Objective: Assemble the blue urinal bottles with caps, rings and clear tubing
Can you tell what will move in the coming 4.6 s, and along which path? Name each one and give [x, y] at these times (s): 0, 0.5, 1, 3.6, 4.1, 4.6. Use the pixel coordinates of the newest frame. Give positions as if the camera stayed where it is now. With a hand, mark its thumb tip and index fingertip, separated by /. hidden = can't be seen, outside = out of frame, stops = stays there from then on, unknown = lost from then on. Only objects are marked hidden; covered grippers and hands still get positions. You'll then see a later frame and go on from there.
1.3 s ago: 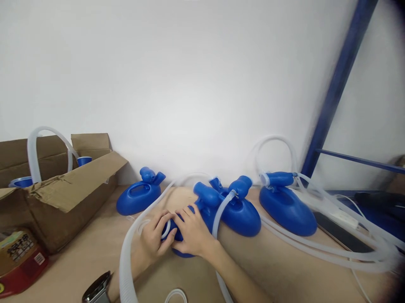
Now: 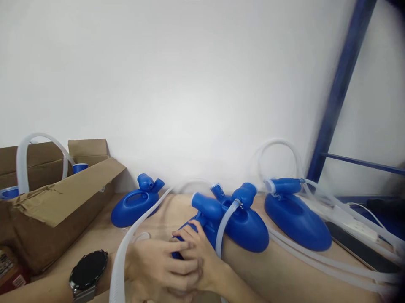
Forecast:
blue urinal bottle: [199, 236] [200, 238] [190, 241] [182, 238] stops
clear tubing with cap: [329, 265] [329, 265] [329, 265] [314, 241] [308, 228] [292, 197]
white ring: hidden hidden [157, 230] [144, 230] stops
left hand: outside [189, 256]/[197, 229] [149, 215]/[154, 211] unknown
right hand: [168, 276]/[170, 249] [171, 268]/[163, 243] [164, 249]/[164, 215] [290, 228]/[282, 226] unknown

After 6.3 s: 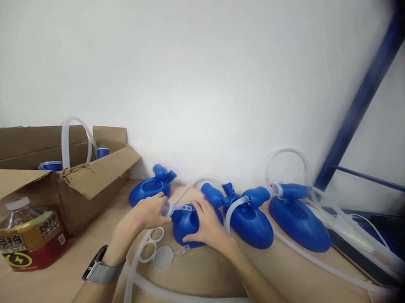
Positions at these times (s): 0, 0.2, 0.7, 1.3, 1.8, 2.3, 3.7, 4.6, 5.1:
blue urinal bottle: [192, 225] [194, 229] [196, 232] stops
clear tubing with cap: [152, 290] [123, 283] [162, 278] [121, 291] [130, 238] [151, 231] [139, 237] stops
left hand: [169, 217]/[167, 206] [180, 222]/[172, 206] [173, 246]/[184, 220] [180, 219]/[182, 201] [181, 214]/[188, 208] [181, 214]/[185, 213] stops
right hand: [183, 243]/[188, 203] [185, 247]/[190, 207] [187, 254]/[187, 212] [186, 248]/[184, 216] [187, 247]/[190, 203] [185, 248]/[186, 214] [186, 249]/[186, 220] stops

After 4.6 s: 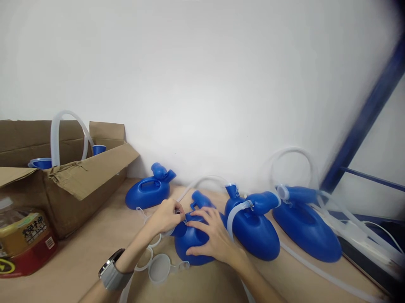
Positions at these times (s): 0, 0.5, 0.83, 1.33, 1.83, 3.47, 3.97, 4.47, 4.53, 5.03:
blue funnel cup with handle: [202, 200] [202, 200] [202, 200] [202, 200] [202, 200] [285, 187] [224, 212] [234, 204] stops
clear tubing with cap: [132, 244] [131, 244] [132, 244] [134, 245] [129, 239] [210, 283] outside [139, 241] [134, 235] [120, 243]
left hand: [182, 215]/[184, 219] [182, 216]/[186, 219] [184, 217]/[187, 221] [180, 214]/[177, 216] [180, 214]/[179, 212] [201, 297]/[220, 276] [189, 299]/[221, 292] unknown
right hand: [185, 256]/[185, 225] [185, 255]/[184, 222] [185, 255]/[186, 227] [185, 255]/[184, 226] [195, 221]/[192, 206] [309, 187]/[268, 195] [232, 205]/[223, 202] [241, 198]/[235, 193] [242, 197]/[235, 192] [240, 199]/[241, 187]

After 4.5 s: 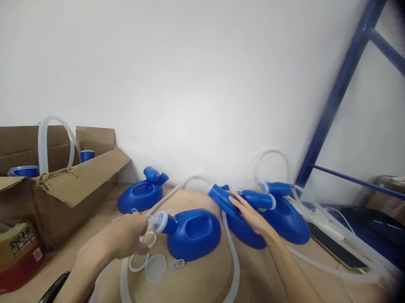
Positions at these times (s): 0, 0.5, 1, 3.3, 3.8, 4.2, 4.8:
blue funnel cup with handle: [223, 200] [225, 200] [226, 199] [175, 219] [169, 208] [183, 224] [158, 184]
clear tubing with cap: [133, 234] [120, 242] [105, 251] hidden [227, 183] [244, 208] [264, 210]

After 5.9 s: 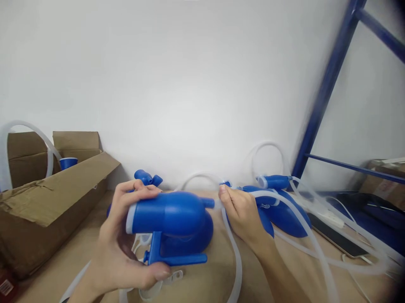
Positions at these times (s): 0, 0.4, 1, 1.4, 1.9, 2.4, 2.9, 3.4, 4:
blue funnel cup with handle: [170, 215] [188, 228] [189, 228] [191, 232] [187, 248] [189, 241] [183, 235] [177, 231] hidden
clear tubing with cap: [291, 209] [295, 215] [296, 223] [294, 229] [299, 205] [287, 218] [285, 236] [291, 221] [284, 244]
left hand: [166, 268]/[153, 193] [189, 271]/[174, 222] [172, 226]/[198, 238] [173, 229]/[201, 239] [193, 255]/[186, 222] [207, 259]/[190, 219] [187, 268]/[180, 206] [175, 204]/[172, 206] unknown
right hand: [224, 185]/[228, 206] [228, 186]/[231, 209] [229, 194]/[242, 224] [223, 201]/[235, 232] [217, 205]/[220, 229] [219, 198]/[221, 223] [218, 199]/[229, 230] [218, 219]/[213, 236] [199, 205]/[200, 232]

